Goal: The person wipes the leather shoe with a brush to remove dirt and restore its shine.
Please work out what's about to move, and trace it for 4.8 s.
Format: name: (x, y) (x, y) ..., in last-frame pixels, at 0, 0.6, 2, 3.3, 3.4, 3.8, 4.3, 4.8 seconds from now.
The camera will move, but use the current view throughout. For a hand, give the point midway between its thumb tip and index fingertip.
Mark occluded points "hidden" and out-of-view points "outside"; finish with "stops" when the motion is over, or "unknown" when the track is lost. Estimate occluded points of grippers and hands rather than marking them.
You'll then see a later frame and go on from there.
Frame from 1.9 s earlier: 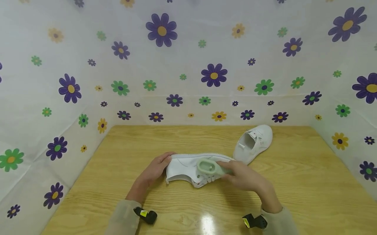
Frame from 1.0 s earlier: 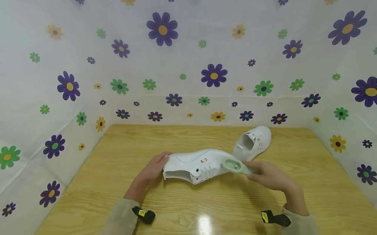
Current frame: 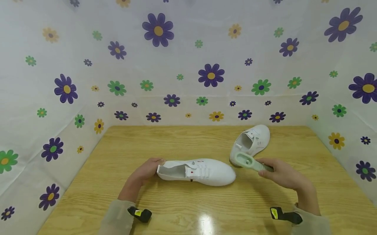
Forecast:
pale green shoe brush: (256, 166) (254, 166) (253, 167) (266, 168) (267, 170) (267, 175) (262, 179) (254, 178)
left hand: (163, 159) (162, 163) (157, 156) stops
right hand: (245, 164) (243, 168) (243, 169) (251, 169) (253, 171) (256, 177) (250, 180) (244, 181)

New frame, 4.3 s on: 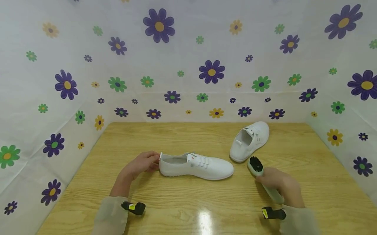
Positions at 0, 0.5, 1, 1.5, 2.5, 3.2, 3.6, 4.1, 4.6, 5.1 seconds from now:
white leather shoe: (196, 166) (196, 166) (196, 166) (196, 166) (191, 168) (161, 166) (153, 160) (144, 148) (144, 143) (144, 143)
pale green shoe brush: (261, 175) (253, 174) (253, 173) (255, 180) stops
left hand: (157, 155) (156, 153) (153, 152) (152, 151) (160, 169) (137, 184) (137, 185) (132, 171) (134, 165) (134, 164)
right hand: (249, 176) (244, 176) (243, 176) (243, 171) (215, 169) (176, 154) (159, 150) (141, 157) (142, 159) (144, 163)

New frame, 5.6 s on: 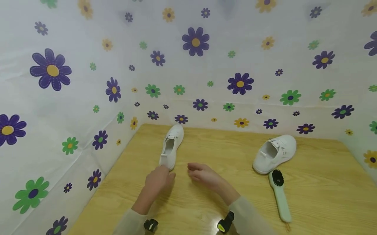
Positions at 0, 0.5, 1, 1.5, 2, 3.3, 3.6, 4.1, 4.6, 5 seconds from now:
white leather shoe: (275, 153) (275, 153) (275, 153) (275, 153) (275, 153) (279, 150) (275, 150) (261, 153) (245, 160) (237, 164)
left hand: (167, 173) (187, 167) (196, 161) (204, 161) (220, 161) (253, 158) (246, 158) (231, 162) (214, 167) (205, 168)
right hand: (184, 165) (214, 157) (240, 147) (254, 146) (270, 144) (278, 151) (274, 152) (265, 155) (262, 156) (261, 157)

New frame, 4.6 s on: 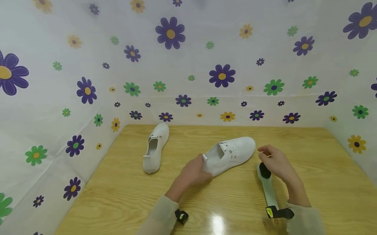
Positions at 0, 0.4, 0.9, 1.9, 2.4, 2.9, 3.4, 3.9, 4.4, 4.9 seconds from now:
white leather shoe: (229, 155) (220, 160) (216, 160) (217, 159) (216, 159) (215, 161) (214, 158) stops
left hand: (200, 164) (191, 167) (188, 169) (185, 161) (186, 162) (187, 165) (186, 163) (186, 161) (185, 161) (185, 158)
right hand: (248, 150) (247, 151) (250, 155) (253, 163) (256, 162) (260, 162) (263, 162) (262, 162) (263, 164) (263, 173)

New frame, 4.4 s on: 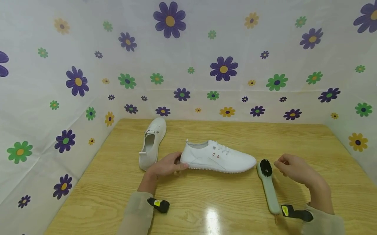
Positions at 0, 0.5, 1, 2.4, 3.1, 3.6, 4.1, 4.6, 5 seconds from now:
white leather shoe: (217, 158) (217, 155) (217, 155) (217, 155) (217, 155) (216, 155) (213, 155) (220, 151) (221, 151)
pale green shoe brush: (269, 184) (269, 184) (269, 184) (271, 177) (285, 149) (258, 134) (213, 140) (197, 150) (198, 150)
right hand: (264, 162) (264, 172) (260, 177) (257, 173) (268, 148) (248, 130) (208, 137) (192, 150) (194, 150)

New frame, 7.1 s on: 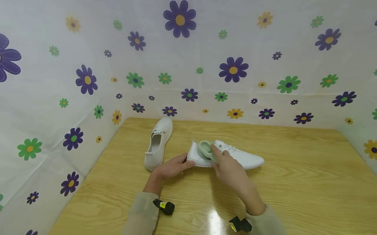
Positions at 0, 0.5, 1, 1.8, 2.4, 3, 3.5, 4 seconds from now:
pale green shoe brush: (210, 153) (214, 154) (219, 155) (214, 156) (217, 157) (223, 160) (222, 157) (222, 156)
right hand: (204, 153) (208, 154) (212, 154) (208, 155) (212, 155) (216, 157) stops

